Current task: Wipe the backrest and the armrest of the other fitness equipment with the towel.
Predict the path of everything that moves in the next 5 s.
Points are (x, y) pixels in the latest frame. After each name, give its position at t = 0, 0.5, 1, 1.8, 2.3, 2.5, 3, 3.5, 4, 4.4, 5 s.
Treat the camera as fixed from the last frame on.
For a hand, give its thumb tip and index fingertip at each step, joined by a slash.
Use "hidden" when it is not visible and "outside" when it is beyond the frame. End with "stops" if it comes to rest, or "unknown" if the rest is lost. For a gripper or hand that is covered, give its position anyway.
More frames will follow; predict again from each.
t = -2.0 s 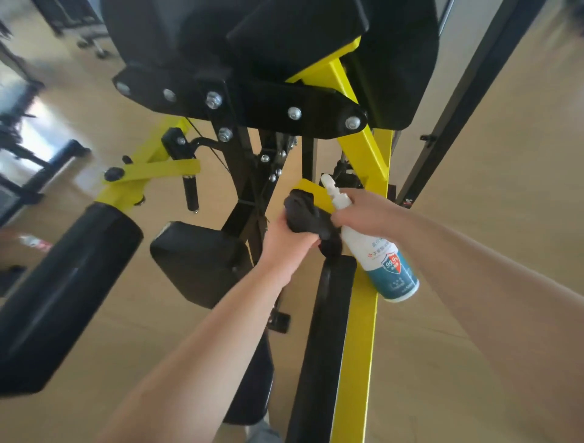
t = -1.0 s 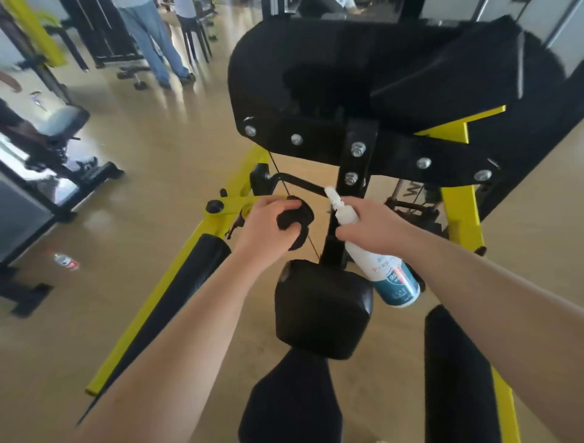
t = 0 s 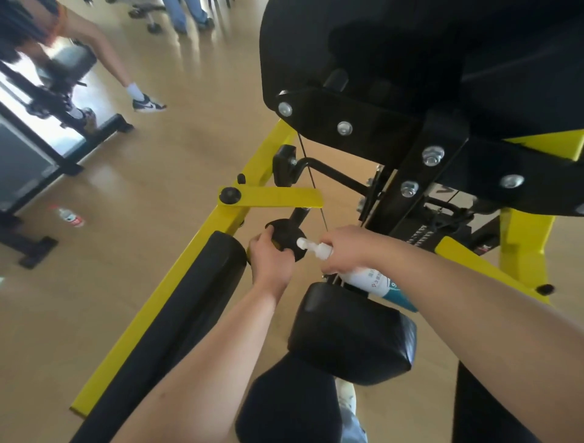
yellow and dark gray towel: (287, 236) (288, 228) (295, 220) (294, 219) (286, 229) (288, 230) (294, 223) (293, 222) (287, 225) (280, 232) (289, 249)
white and teal spray bottle: (367, 278) (358, 260) (357, 254) (358, 260) (361, 264) (359, 262) (356, 262) (356, 263) (356, 262) (355, 259) (372, 288)
left hand: (283, 252)/(273, 225) (290, 240)/(272, 217) (306, 224)/(299, 223) (303, 218)/(296, 221) (305, 232)/(293, 222) (304, 237)/(282, 223) (303, 224)/(296, 222) (307, 226)/(303, 227) (301, 228)/(297, 226) (290, 234)/(290, 254) (324, 250)/(306, 251)
right hand: (322, 268)/(324, 254) (316, 231)/(318, 189) (316, 228)/(313, 197) (317, 236)/(312, 195) (317, 238)/(311, 197) (317, 237)/(312, 196) (317, 236)/(312, 196) (317, 237)/(312, 196) (315, 235)/(312, 195) (317, 232)/(313, 192) (330, 260)/(313, 217)

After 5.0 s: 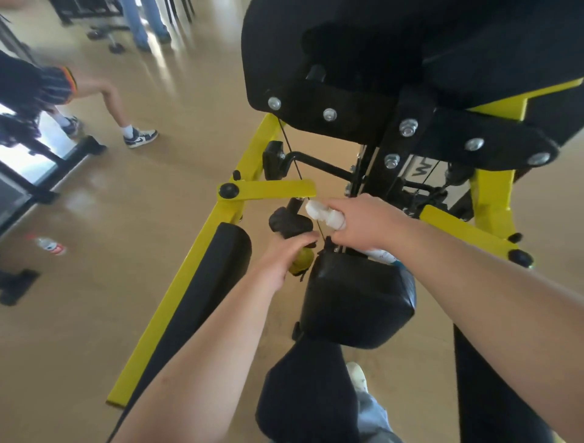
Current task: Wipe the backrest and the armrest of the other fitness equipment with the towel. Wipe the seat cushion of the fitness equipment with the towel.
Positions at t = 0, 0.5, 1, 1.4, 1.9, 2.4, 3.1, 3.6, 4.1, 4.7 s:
yellow and dark gray towel: (292, 230) (305, 236) (330, 362) outside (282, 394) (285, 376) (265, 399) (273, 414) (245, 417) (280, 439)
white and teal spray bottle: (372, 253) (418, 287) outside outside outside (315, 422) outside outside outside outside
left hand: (325, 226)/(307, 232) (333, 243)/(325, 240) (361, 381)/(350, 371) outside (300, 415)/(285, 400) (291, 383)/(286, 369) (280, 405)/(267, 384) (287, 420)/(276, 396) (254, 421)/(244, 400) outside/(282, 421)
right hand: (332, 233)/(311, 198) (375, 271)/(361, 239) (407, 415)/(390, 364) outside (317, 425)/(330, 408) (310, 378)/(317, 374) (288, 414)/(296, 406) (317, 437)/(322, 436) outside outside

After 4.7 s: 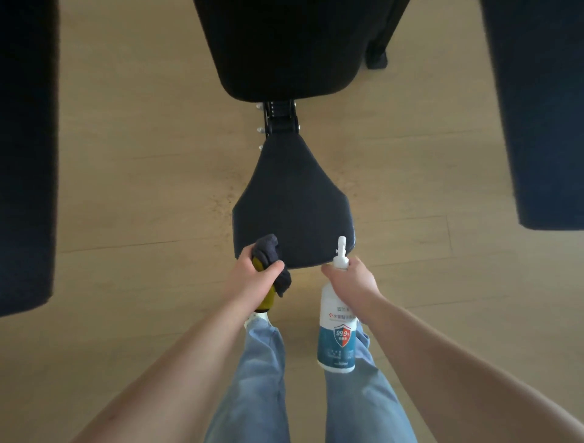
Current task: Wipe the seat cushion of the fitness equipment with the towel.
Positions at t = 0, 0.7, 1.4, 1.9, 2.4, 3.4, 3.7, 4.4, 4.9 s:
yellow and dark gray towel: (268, 260) (267, 238) (295, 220) (322, 224) (317, 227) (311, 185) (316, 201) (295, 146) (297, 156)
white and teal spray bottle: (339, 313) (328, 282) (347, 269) (381, 279) (382, 279) (373, 231) (374, 236) (369, 218) (369, 216)
left hand: (281, 260)/(265, 244) (279, 233)/(261, 220) (305, 226)/(285, 196) (326, 221)/(318, 224) (333, 238)/(335, 218) (343, 201)/(347, 191) (336, 224)/(344, 209) (328, 159)/(320, 170) (325, 180)/(321, 165)
right hand: (327, 264)/(334, 266) (299, 234)/(310, 231) (330, 220)/(339, 223) (361, 232)/(372, 226) (364, 234)/(372, 229) (358, 193)/(366, 194) (356, 194)/(363, 195) (349, 181)/(357, 170) (347, 179)/(353, 174)

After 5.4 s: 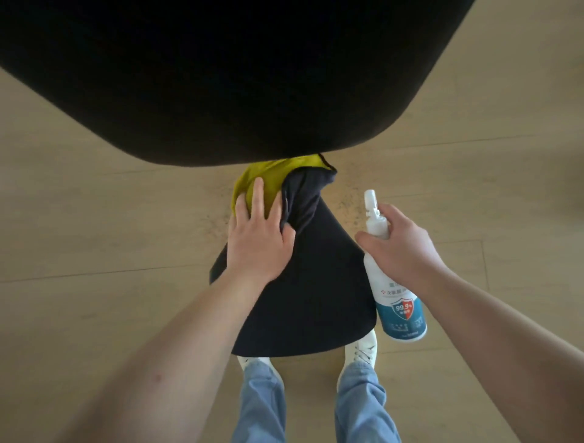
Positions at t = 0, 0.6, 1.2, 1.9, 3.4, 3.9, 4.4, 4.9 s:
yellow and dark gray towel: (281, 187) (293, 170) (226, 243) (242, 247) (253, 304) (332, 248) (319, 287) (301, 206)
white and teal spray bottle: (391, 281) (376, 279) (329, 289) (329, 307) (347, 333) (421, 339) (404, 335) (395, 317)
left hand: (286, 220)/(275, 190) (288, 166)/(267, 166) (238, 260)/(211, 252) (254, 283)/(254, 250) (298, 374)/(280, 367) (384, 294)/(376, 262) (356, 347)/(339, 331) (325, 210)/(313, 179)
right hand: (362, 229)/(370, 203) (339, 228)/(342, 203) (301, 250)/(299, 221) (288, 258)/(287, 232) (317, 279)/(319, 259) (395, 284)/(397, 260) (379, 278)/(383, 249) (367, 263)/(372, 230)

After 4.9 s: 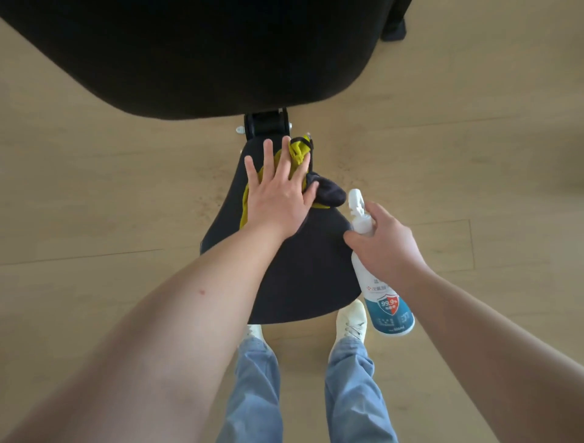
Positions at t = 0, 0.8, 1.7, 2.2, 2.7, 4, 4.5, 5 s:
yellow and dark gray towel: (290, 178) (260, 198) (214, 248) (254, 303) (285, 291) (325, 202) (286, 229) (257, 198)
white and teal spray bottle: (379, 281) (344, 275) (341, 316) (353, 335) (360, 314) (387, 289) (367, 282) (358, 288)
left hand: (313, 181)/(302, 151) (278, 213)/(266, 185) (229, 263)/(208, 248) (246, 328)/(257, 284) (288, 312)/(299, 273) (316, 205)/(328, 165) (280, 238)/(271, 213) (238, 201)/(231, 173)
right hand: (352, 230)/(358, 200) (309, 227)/(308, 202) (302, 265)/(301, 233) (309, 284)/(308, 247) (325, 267)/(327, 237) (355, 235)/(366, 224) (334, 231)/(341, 209) (324, 233)/(333, 211)

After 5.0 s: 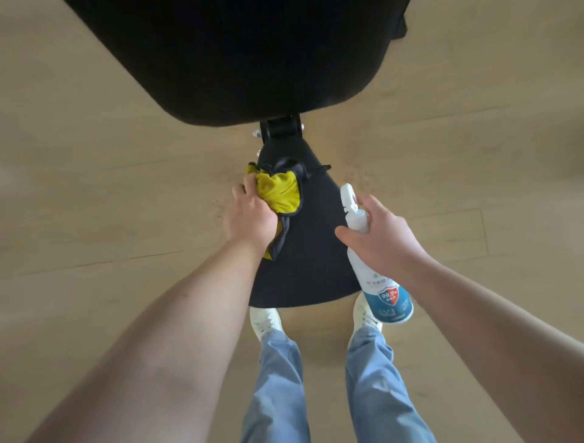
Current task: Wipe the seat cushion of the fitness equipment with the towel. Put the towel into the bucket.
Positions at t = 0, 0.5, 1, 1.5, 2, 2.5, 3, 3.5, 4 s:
yellow and dark gray towel: (276, 196) (295, 316) (470, 387) outside outside outside outside outside outside
white and teal spray bottle: (376, 272) (375, 383) outside outside outside outside outside outside outside
left hand: (259, 200)/(252, 175) (282, 323)/(274, 301) (469, 400)/(450, 357) outside outside outside outside outside outside
right hand: (342, 224)/(349, 204) (337, 318)/(336, 296) outside outside outside outside outside outside outside

